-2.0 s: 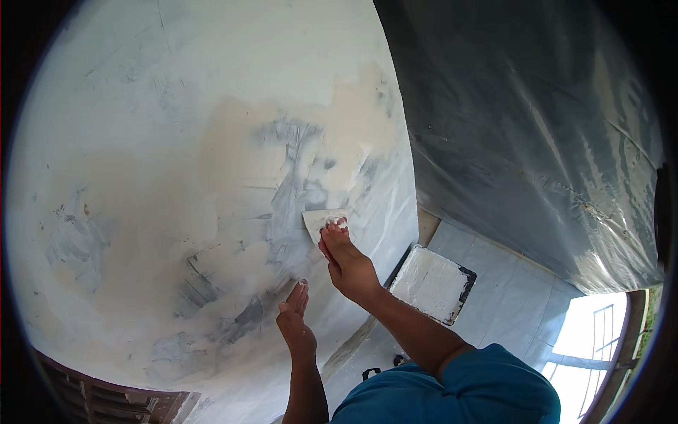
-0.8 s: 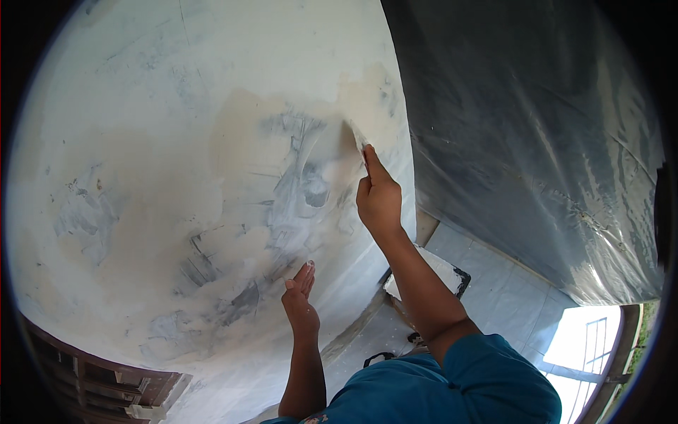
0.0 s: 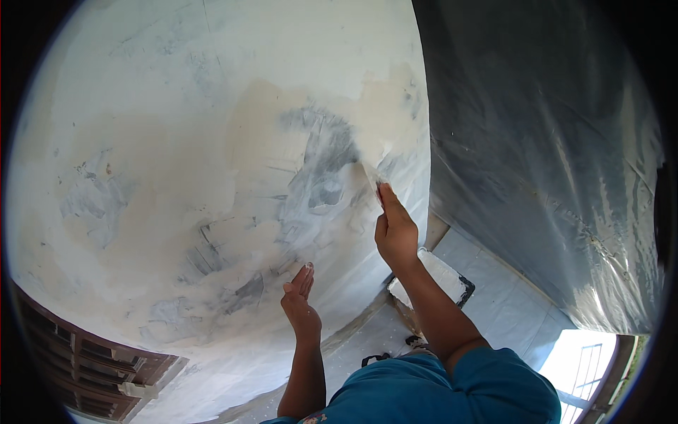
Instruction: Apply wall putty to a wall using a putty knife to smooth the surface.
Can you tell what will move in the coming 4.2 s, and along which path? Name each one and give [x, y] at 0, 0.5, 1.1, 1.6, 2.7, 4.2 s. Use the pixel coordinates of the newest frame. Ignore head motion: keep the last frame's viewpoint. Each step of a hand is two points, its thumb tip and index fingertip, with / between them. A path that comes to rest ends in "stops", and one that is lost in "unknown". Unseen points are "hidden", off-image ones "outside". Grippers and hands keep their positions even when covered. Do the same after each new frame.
red putty knife coated in white putty: [375, 182] [389, 177] [368, 180] [358, 191] [327, 118] [435, 290]
left hand: [283, 285]/[309, 268] [282, 282]/[307, 265] [284, 290]/[310, 271] [276, 302]/[299, 281] unknown
right hand: [386, 212]/[382, 186] [393, 205]/[390, 179] [380, 214]/[373, 187] [367, 225]/[358, 201] [344, 161]/[326, 134] [443, 293]/[439, 289]

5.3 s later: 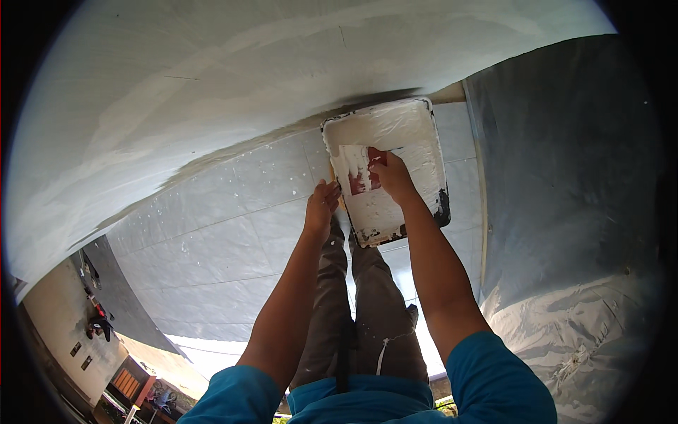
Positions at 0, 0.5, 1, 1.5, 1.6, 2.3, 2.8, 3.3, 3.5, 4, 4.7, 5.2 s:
red putty knife coated in white putty: [362, 169] [374, 169] [401, 170] [432, 147] hidden hidden hidden hidden hidden hidden hidden hidden
left hand: [320, 180]/[335, 183] [314, 185]/[329, 186] [304, 188]/[323, 180] [193, 197]/[244, 163] [119, 211]/[181, 152] unknown
right hand: [369, 165]/[368, 161] [387, 172]/[381, 161] [415, 180]/[414, 166] [464, 187]/[468, 126] unknown

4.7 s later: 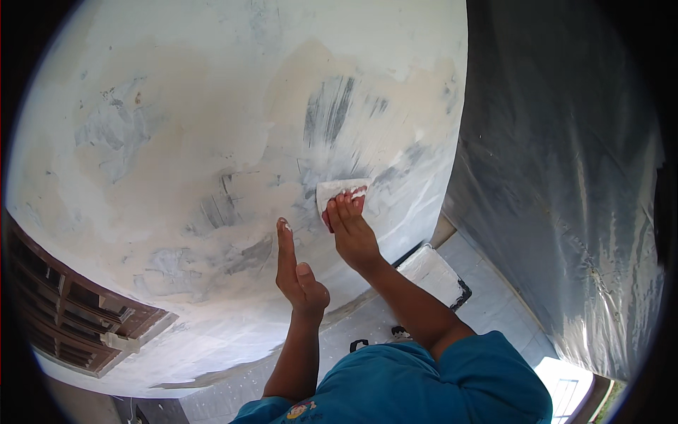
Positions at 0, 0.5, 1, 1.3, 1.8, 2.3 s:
red putty knife coated in white putty: [342, 198] [352, 215] [381, 167] [399, 131] [390, 103] [361, 159]
left hand: [299, 263]/[286, 225] [307, 266]/[296, 227] [304, 267]/[292, 229] [299, 266]/[287, 229] [292, 273]/[280, 234] [289, 278]/[276, 238]
right hand: [343, 218]/[338, 199] [354, 233]/[350, 214] [377, 195]/[375, 175] [395, 179]/[391, 153] [395, 150]/[390, 114] [369, 191]/[361, 168]

